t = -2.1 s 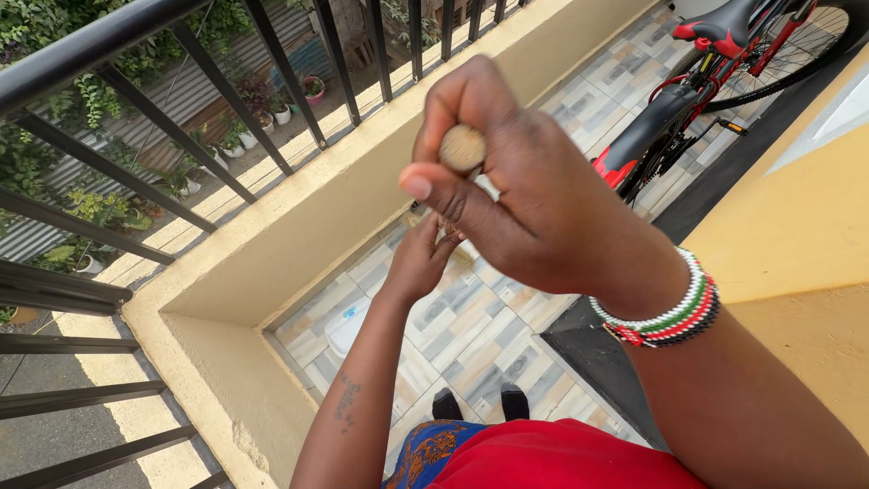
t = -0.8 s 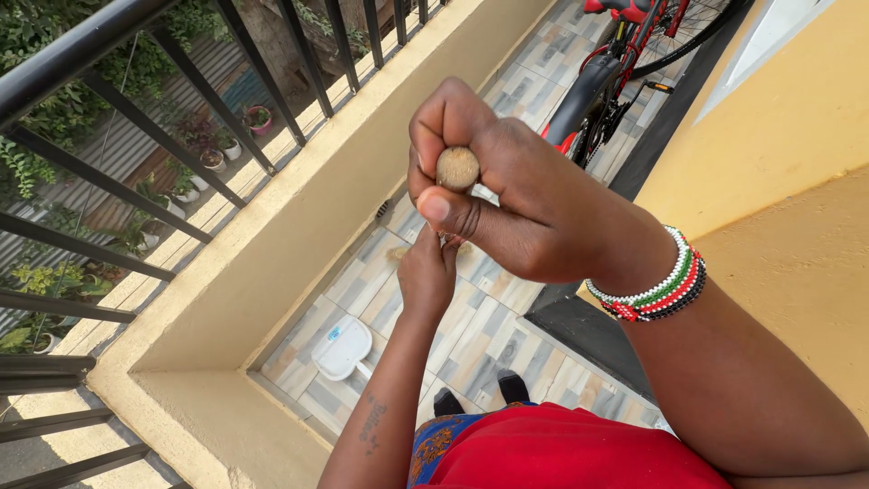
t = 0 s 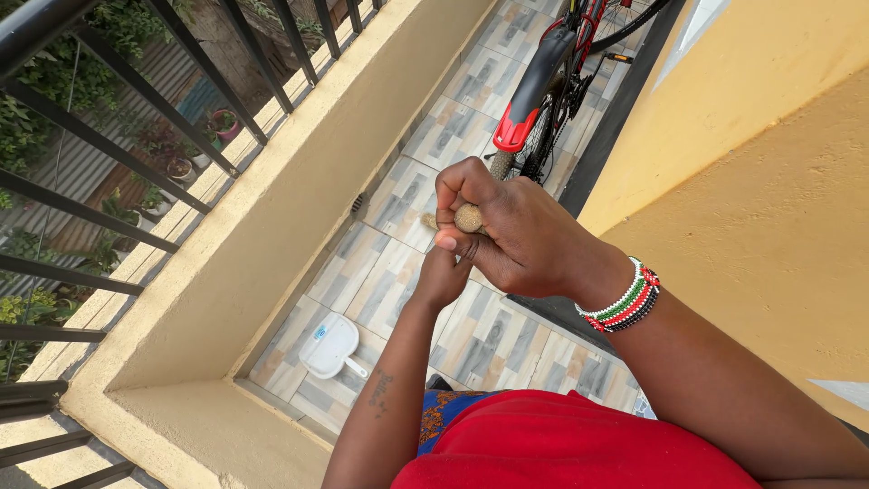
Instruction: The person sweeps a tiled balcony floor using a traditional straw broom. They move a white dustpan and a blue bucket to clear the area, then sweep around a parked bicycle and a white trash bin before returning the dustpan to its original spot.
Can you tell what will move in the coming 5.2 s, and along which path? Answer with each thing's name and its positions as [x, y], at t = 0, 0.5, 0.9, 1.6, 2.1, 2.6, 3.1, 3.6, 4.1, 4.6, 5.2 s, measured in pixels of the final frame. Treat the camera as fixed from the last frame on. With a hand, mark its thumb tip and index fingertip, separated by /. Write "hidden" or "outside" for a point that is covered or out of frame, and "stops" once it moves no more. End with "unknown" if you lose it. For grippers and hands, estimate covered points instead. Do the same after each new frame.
wooden-handled broom: [464, 221] [476, 259] [508, 277] [534, 327] [582, 307] [625, 268] [584, 206] [583, 165] [580, 151] [603, 127] [610, 130]
left hand: [482, 249]/[482, 231] [487, 264]/[475, 243] [502, 273]/[490, 251] [522, 307]/[504, 285] [586, 289]/[564, 275] [621, 213]/[618, 202] [579, 187]/[562, 144] [521, 258]/[510, 233] [525, 280]/[518, 260] [550, 249]/[545, 228] [551, 275]/[549, 260]
right hand: [437, 239]/[453, 200] [468, 233]/[491, 191] [509, 330]/[533, 283] [619, 395]/[651, 334] [649, 328]/[672, 297] [626, 310]/[651, 293] [606, 217]/[601, 212] [590, 211]/[586, 208] [587, 184]/[576, 179] [607, 124]/[615, 124] [647, 108]/[645, 116]

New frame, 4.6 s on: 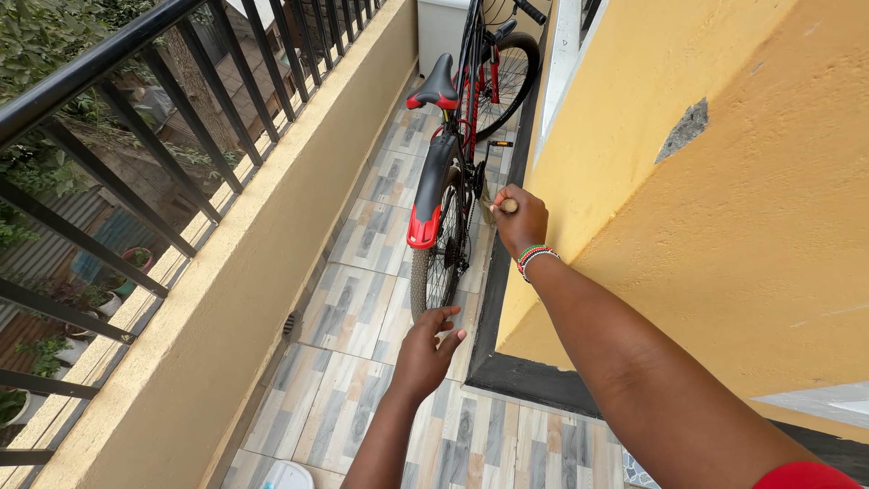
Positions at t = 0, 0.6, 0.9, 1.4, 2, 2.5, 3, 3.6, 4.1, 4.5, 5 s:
wooden-handled broom: [493, 209] [495, 214] [495, 234] [485, 279] [483, 305] [486, 274] [494, 236] [516, 235] [516, 228] [508, 238] [534, 214]
left hand: [466, 332]/[459, 311] [473, 358]/[470, 341] [451, 359]/[450, 343] [432, 387]/[434, 372] [423, 391]/[426, 376] [462, 332]/[462, 321] [509, 273]/[491, 237] [519, 252]/[514, 246] [515, 245]/[520, 235] [515, 253]/[512, 247] [538, 243]/[535, 235]
right hand: [496, 206]/[502, 206] [520, 192]/[520, 199] [528, 187]/[521, 190] [509, 227]/[511, 232] [514, 274]/[516, 286] [504, 240]/[510, 250] [515, 209]/[522, 218] [549, 211]/[557, 222] [528, 237]/[537, 251] [526, 244]/[533, 256] [580, 199]/[595, 207]

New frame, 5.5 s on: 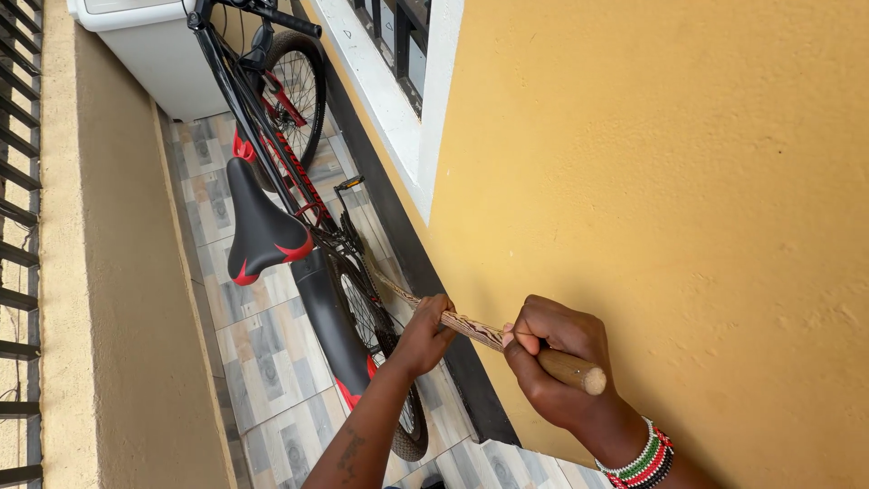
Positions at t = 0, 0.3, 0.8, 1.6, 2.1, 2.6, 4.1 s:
wooden-handled broom: [459, 323] [481, 337] [505, 331] [455, 311] [477, 340] [491, 366] [550, 387]
left hand: [459, 326]/[456, 312] [484, 347]/[481, 334] [508, 345]/[491, 342] [451, 320]/[447, 308] [481, 348]/[480, 345] [501, 364]/[503, 359] [525, 376]/[511, 370]
right hand: [509, 333]/[543, 351] [538, 313]/[574, 332] [566, 288]/[607, 307] [500, 312]/[521, 328] [538, 329]/[563, 351] [550, 362]/[571, 376] [661, 400]/[694, 418]

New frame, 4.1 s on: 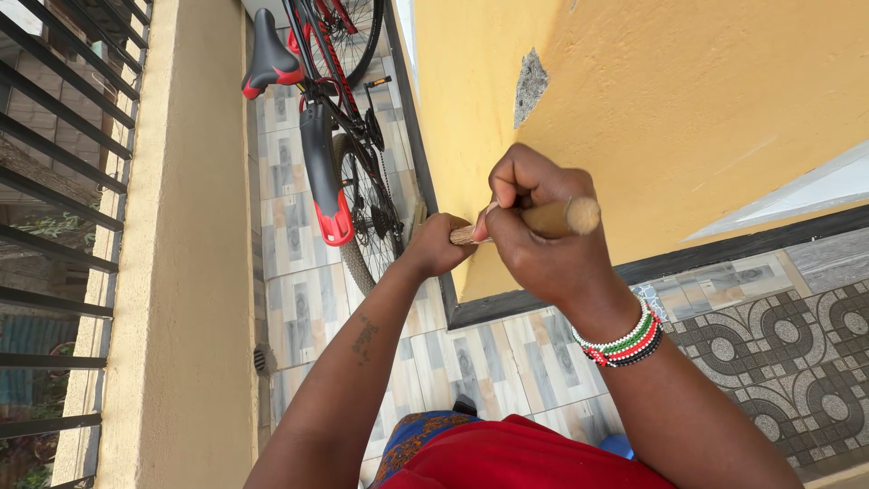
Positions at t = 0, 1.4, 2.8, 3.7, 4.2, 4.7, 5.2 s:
wooden-handled broom: [463, 235] [431, 288] [431, 326] [425, 330] [474, 348] [631, 361] [594, 305]
left hand: [472, 250]/[465, 246] [436, 305]/[426, 308] [449, 331]/[440, 335] [442, 317]/[422, 326] [487, 338]/[473, 350] [625, 375]/[614, 350] [615, 308]/[615, 304]
right hand: [497, 204]/[511, 212] [470, 229]/[479, 230] [412, 298]/[434, 313] [438, 327]/[474, 360] [535, 321]/[556, 362] [810, 316]/[853, 315] [572, 313]/[600, 328]

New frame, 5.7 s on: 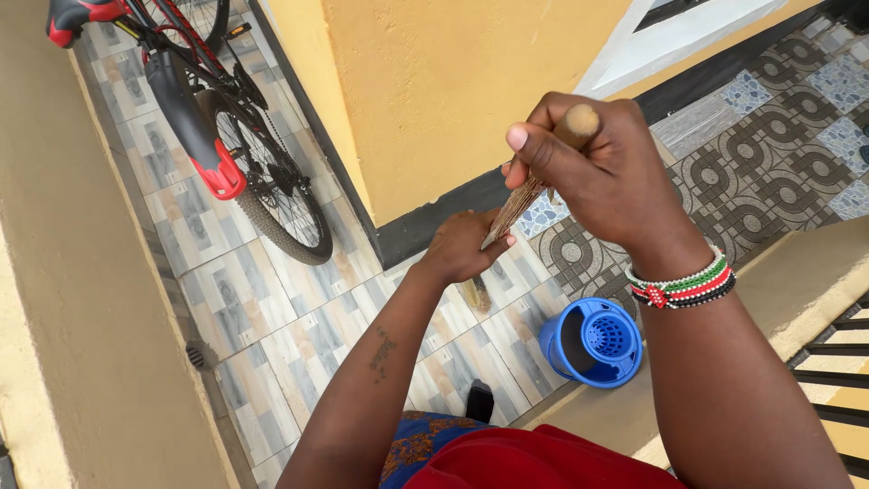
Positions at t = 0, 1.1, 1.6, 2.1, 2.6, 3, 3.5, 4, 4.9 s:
wooden-handled broom: [501, 225] [312, 239] [266, 256] [247, 272] [203, 269] [180, 303] [161, 322] [199, 282] [194, 286]
left hand: [513, 241]/[509, 225] [356, 246]/[345, 231] [332, 253]/[319, 240] [306, 261]/[302, 250] [281, 263]/[267, 263] [234, 288]/[221, 266] [247, 302]/[234, 307] [283, 278]/[269, 260] [282, 276]/[269, 258]
right hand: [511, 131]/[524, 164] [185, 158]/[220, 156] [107, 217]/[154, 185] [99, 268]/[146, 230] outside/[25, 191] [22, 397]/[71, 330] outside [51, 395]/[119, 343] outside/[45, 374]

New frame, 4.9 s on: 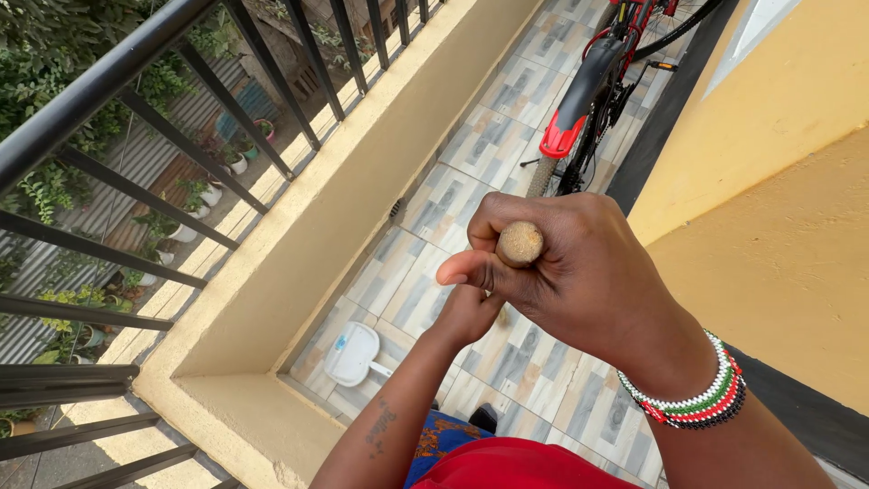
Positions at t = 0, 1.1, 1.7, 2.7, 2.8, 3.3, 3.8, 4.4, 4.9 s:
wooden-handled broom: [513, 253] [444, 220] [420, 161] [471, 10] outside outside outside outside outside
left hand: [520, 284]/[519, 261] [450, 232]/[430, 227] [428, 194]/[420, 159] [402, 70]/[395, 59] [408, 57]/[403, 46] [444, 11]/[440, 4] outside outside outside
right hand: [447, 271]/[488, 254] [469, 206]/[486, 153] [401, 186]/[403, 159] [465, 12]/outside [473, 1]/outside outside outside outside outside

